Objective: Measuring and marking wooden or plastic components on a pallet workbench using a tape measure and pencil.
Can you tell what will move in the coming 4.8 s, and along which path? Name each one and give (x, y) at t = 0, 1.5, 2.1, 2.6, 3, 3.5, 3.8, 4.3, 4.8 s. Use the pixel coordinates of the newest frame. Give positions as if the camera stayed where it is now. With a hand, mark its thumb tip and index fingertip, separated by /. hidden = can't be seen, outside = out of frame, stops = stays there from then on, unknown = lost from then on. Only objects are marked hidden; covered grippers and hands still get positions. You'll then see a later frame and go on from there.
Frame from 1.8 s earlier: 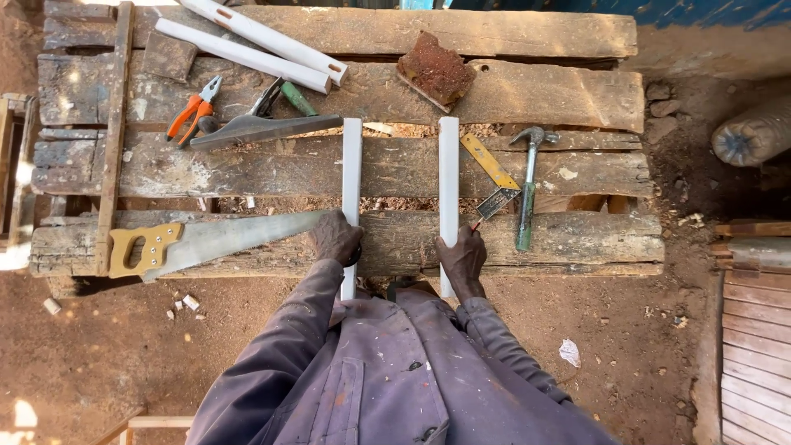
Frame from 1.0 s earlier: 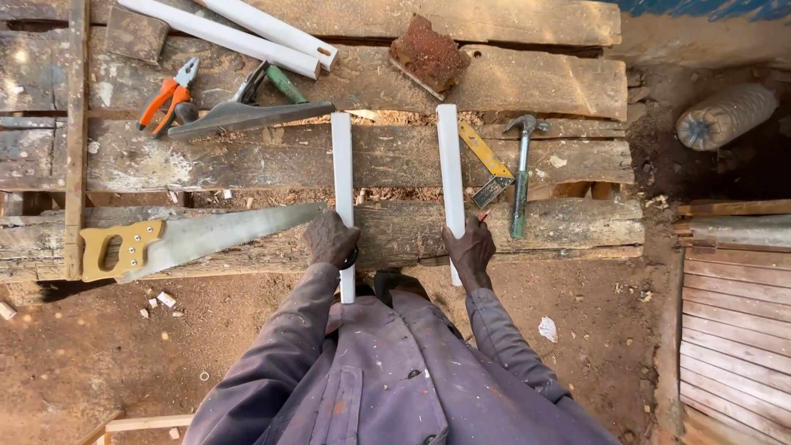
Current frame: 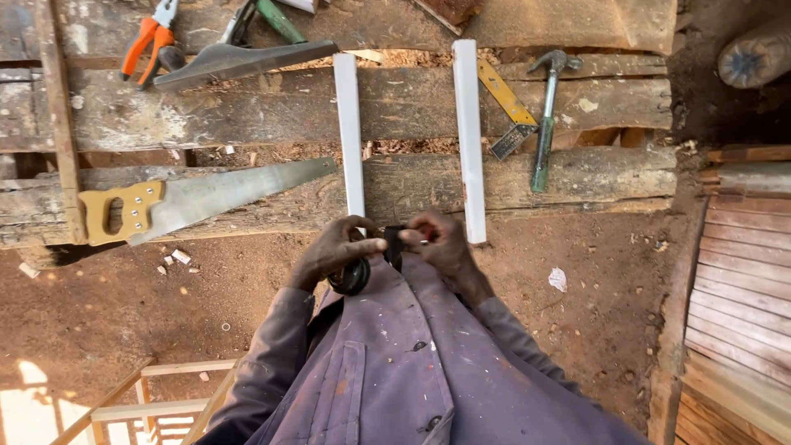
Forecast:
black tape measure: (349, 274) (308, 242) (311, 118) (309, 81) (311, 82) (310, 76) (313, 73) (317, 74) (319, 86)
red pencil: (423, 240) (544, 199) (502, 67) (478, 58) (469, 67) (474, 65) (485, 66) (501, 63) (509, 60)
white wooden leg: (470, 142) (470, 142) (470, 142) (465, 131) (464, 135) (468, 133) (481, 135) (497, 138) (503, 137)
left hand: (387, 243)/(376, 224) (335, 224)/(335, 221) (333, 94)/(331, 97) (332, 59)/(328, 61) (330, 53)/(323, 57) (322, 50)/(319, 52) (324, 45)/(320, 46) (323, 45)/(321, 47) (332, 57)/(329, 59)
right hand: (403, 232)/(409, 225) (522, 186)/(534, 181) (482, 63)/(501, 55) (447, 62)/(480, 38) (450, 68)/(477, 39) (455, 65)/(478, 42) (467, 68)/(490, 42) (486, 63)/(507, 38) (495, 60)/(516, 34)

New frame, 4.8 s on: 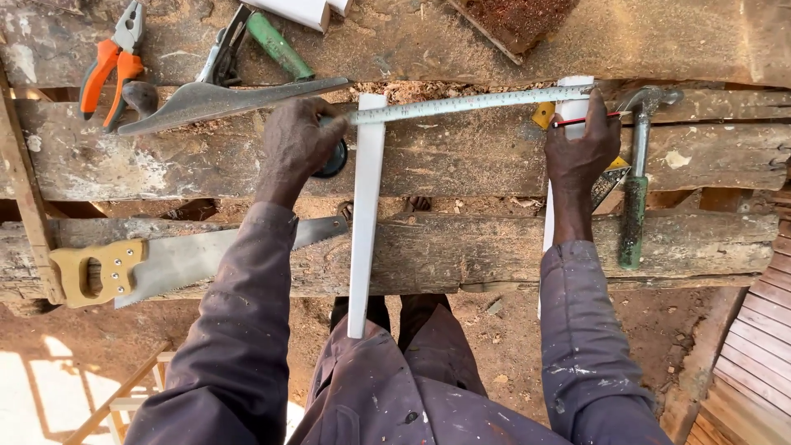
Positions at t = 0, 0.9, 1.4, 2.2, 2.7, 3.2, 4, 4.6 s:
black tape measure: (329, 156) (364, 182) (287, 150) (296, 150) stops
left hand: (346, 119)/(342, 119) (383, 155)/(352, 170) (314, 107)/(299, 114) (317, 103)/(298, 127) (313, 105)/(287, 131) stops

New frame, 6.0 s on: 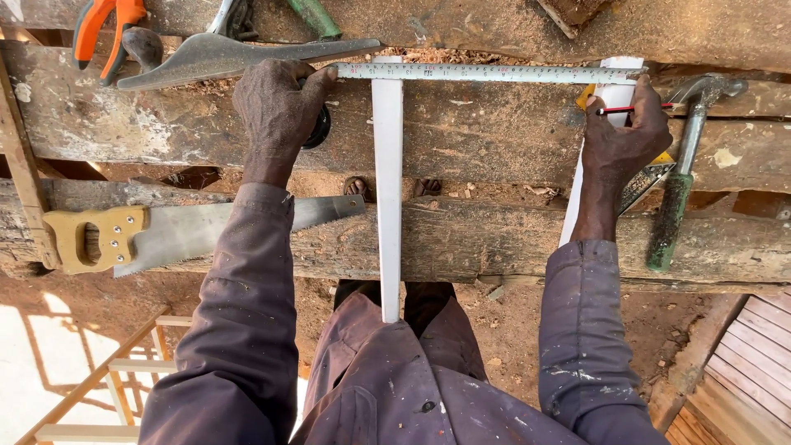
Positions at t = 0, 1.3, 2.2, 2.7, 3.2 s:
black tape measure: (315, 125) (309, 134) (266, 302) (298, 312) (300, 308)
red pencil: (629, 109) (622, 110) (649, 117) hidden hidden
white wooden leg: (585, 178) (583, 177) (589, 199) stops
left hand: (335, 71)/(300, 99) (341, 84)/(317, 107) (309, 272)/(305, 284) (349, 287)/(341, 298) (345, 280)/(332, 296)
right hand: (599, 99)/(643, 78) (598, 99)/(644, 85) (683, 121)/(661, 90) (666, 108)/(654, 114) (629, 103)/(650, 111)

